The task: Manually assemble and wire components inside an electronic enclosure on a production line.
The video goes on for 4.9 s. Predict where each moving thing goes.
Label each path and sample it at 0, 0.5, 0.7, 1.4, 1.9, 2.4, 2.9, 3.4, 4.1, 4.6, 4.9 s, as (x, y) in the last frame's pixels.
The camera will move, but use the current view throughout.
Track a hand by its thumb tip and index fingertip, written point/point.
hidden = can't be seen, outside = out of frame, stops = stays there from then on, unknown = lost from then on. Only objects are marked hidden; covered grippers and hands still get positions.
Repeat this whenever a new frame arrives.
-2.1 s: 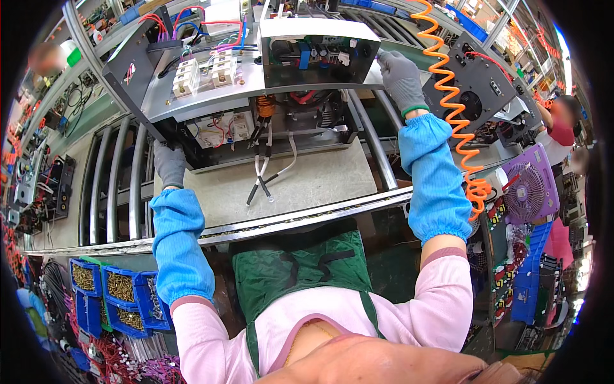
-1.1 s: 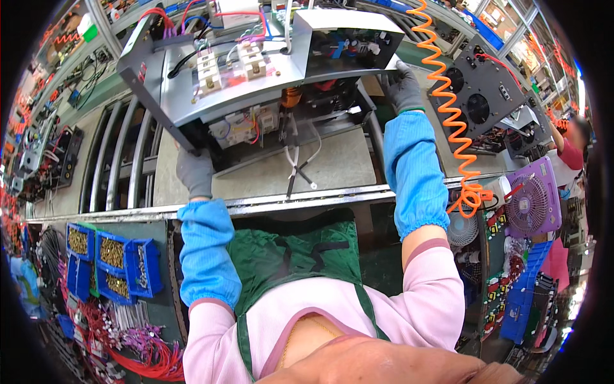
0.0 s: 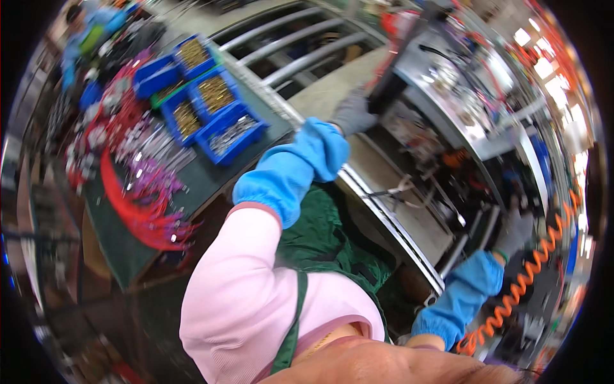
red wire with ring terminal: hidden hidden (115, 202) (111, 187) (366, 173) (425, 182) (447, 200) (417, 204) (447, 196) (443, 166) (442, 140)
left hand: (377, 112)/(362, 87) (159, 127)/(150, 118) (117, 204)/(109, 206) (83, 163)/(85, 168) (442, 204)/(448, 197) (509, 184)/(531, 163) (505, 189)/(508, 179) (500, 187)/(501, 175) (482, 189)/(482, 191) (462, 206)/(461, 210) (444, 149)/(453, 154)
right hand: (514, 196)/(517, 208) (522, 199)/(534, 205) (530, 204)/(544, 211) (503, 198)/(510, 188) (422, 210)/(434, 189) (497, 204)/(497, 200) (516, 213)/(520, 206) (500, 200)/(501, 202) (499, 196)/(505, 198) (474, 210)/(474, 212) (469, 197)/(473, 198)

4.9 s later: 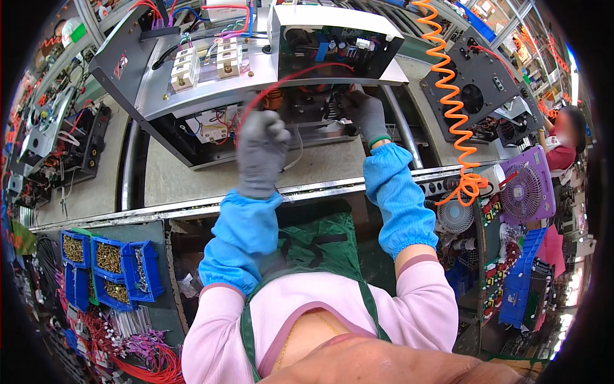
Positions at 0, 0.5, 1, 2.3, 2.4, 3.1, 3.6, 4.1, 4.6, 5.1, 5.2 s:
open metal electronics enclosure: (267, 84) (267, 84) (267, 84) (267, 84) (267, 84) (291, 84) stops
red wire with ring terminal: (257, 98) (252, 91) (260, 72) (385, 98) (376, 107) (363, 110) (358, 107) (369, 110) (365, 107) stops
pair of white cables with black sleeves: (271, 172) (271, 172) (271, 172) (271, 172) (271, 172) (271, 172) (271, 172) (289, 165) (292, 163) (297, 150) (305, 148)
left hand: (255, 112)/(270, 103) (216, 95)/(244, 78) (200, 109)/(233, 76) (262, 158)/(257, 146) (234, 146)/(221, 133) (206, 125)/(194, 118) (268, 164)/(264, 161) (295, 123)/(298, 122) (294, 120)/(298, 124) (284, 107)/(291, 107) (289, 105)/(297, 110)
right hand: (343, 100)/(348, 96) (346, 93)/(350, 85) (354, 108)/(360, 100) (363, 114)/(363, 108) (367, 119)/(367, 113) (399, 90)/(390, 87) (290, 112)/(287, 116) (308, 129)/(306, 118) (299, 123)/(302, 121) (314, 133)/(325, 118) (314, 137)/(322, 133)

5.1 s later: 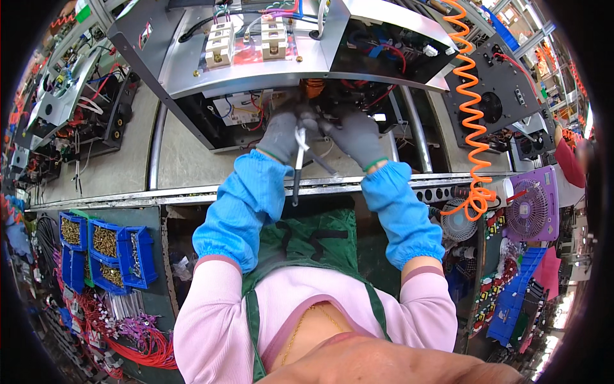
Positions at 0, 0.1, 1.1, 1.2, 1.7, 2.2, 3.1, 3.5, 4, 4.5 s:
pair of white cables with black sleeves: (302, 144) (311, 142) (362, 90) (359, 93) hidden hidden (337, 89) (320, 124) (323, 84) (325, 110)
left hand: (294, 95)/(301, 96) (299, 94)/(307, 99) (309, 84)/(298, 81) (308, 84)/(301, 84) (308, 84)/(301, 89) (307, 86)/(298, 83) (302, 117)/(306, 113) (295, 117)/(295, 110) (301, 97)/(290, 99) (302, 150)/(305, 133)
right hand: (323, 125)/(336, 110) (322, 131)/(332, 126) (369, 79)/(370, 71) (369, 85)/(373, 70) (328, 118)/(332, 111) (328, 106)/(323, 104) (307, 114)/(303, 105) (298, 121)/(304, 113) (313, 144)/(313, 128) (300, 130)/(296, 111)

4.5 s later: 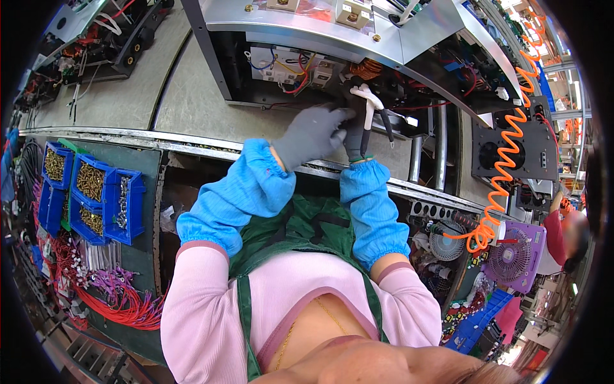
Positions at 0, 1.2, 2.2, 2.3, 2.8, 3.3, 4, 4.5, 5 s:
red wire with ring terminal: (411, 108) (419, 107) (424, 109) (420, 109) (404, 106) (404, 106) (399, 113) (396, 118) (396, 118)
pair of white cables with black sleeves: (369, 98) (379, 72) (384, 76) (381, 86) (350, 126) stops
left hand: (339, 132)/(347, 115) (355, 89)/(348, 86) (366, 97)/(360, 94) (367, 111)/(364, 105) (330, 95)/(331, 92) (338, 102)/(339, 97) (185, 156)/(182, 142) (135, 185)/(135, 173) (127, 187)/(126, 181)
right hand: (336, 108)/(339, 89) (376, 109)/(364, 95) (339, 101)/(343, 89) (354, 101)/(348, 90) (341, 111)/(343, 99) (345, 110)/(346, 85) (365, 121)/(363, 106) (352, 137)/(344, 132) (354, 143)/(348, 139)

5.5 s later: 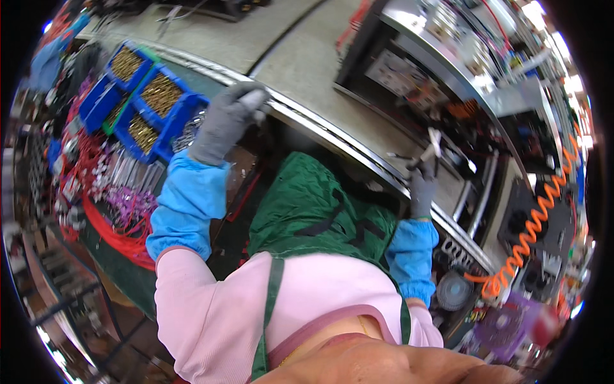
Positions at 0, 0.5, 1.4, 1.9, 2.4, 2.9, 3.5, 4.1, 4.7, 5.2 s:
red wire with ring terminal: (474, 153) (474, 153) (486, 151) (493, 154) (492, 152) (492, 153) (491, 154) (492, 155) (500, 156) (490, 154)
pair of white cables with black sleeves: (434, 146) (434, 146) (472, 118) (477, 114) (474, 115) (470, 115) (469, 119) (464, 125) (471, 118) (455, 124)
left hand: (263, 97)/(269, 93) (368, 125)/(367, 122) (396, 109)/(397, 106) (402, 111)/(403, 104) (404, 102)/(404, 96) (396, 110)/(399, 109) (407, 116)/(408, 110) (411, 117)/(406, 109) (425, 108)/(429, 100) (423, 104)/(423, 101)
right hand: (415, 171)/(412, 164) (382, 183)/(376, 179) (433, 109)/(439, 106) (441, 114)/(441, 109) (435, 114)/(436, 108) (432, 116)/(435, 109) (432, 113)/(435, 108) (422, 123)/(425, 118) (451, 131)/(452, 121) (434, 122)/(437, 113)

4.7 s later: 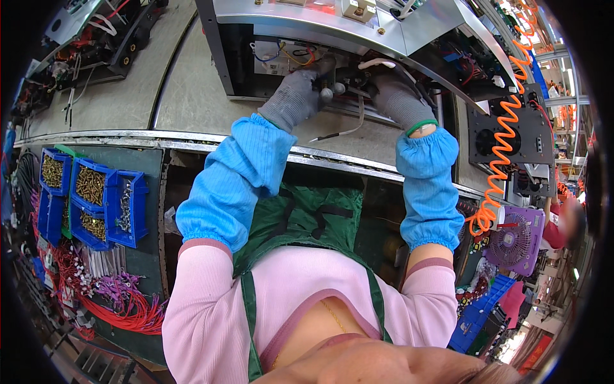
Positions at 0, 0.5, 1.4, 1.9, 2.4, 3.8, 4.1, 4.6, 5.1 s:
red wire with ring terminal: (434, 92) (420, 94) (415, 97) (413, 97) (411, 95) (332, 94) (337, 96) (335, 93) (328, 88)
pair of white cables with black sleeves: (386, 63) (370, 78) (361, 89) (359, 95) (356, 106) (376, 69) (401, 74) (385, 65) (347, 101)
left hand: (327, 78)/(329, 66) (322, 75)/(323, 71) (321, 91)/(304, 81) (320, 90)/(320, 74) (318, 87)/(315, 73) (315, 80)/(310, 61) stops
right hand: (367, 87)/(366, 76) (346, 85)/(345, 74) (349, 93)/(339, 81) (347, 87)/(341, 84) (334, 96)/(339, 88) (359, 60)/(364, 60) (366, 57)/(374, 54) (350, 58)/(364, 57) (336, 99)/(338, 86)

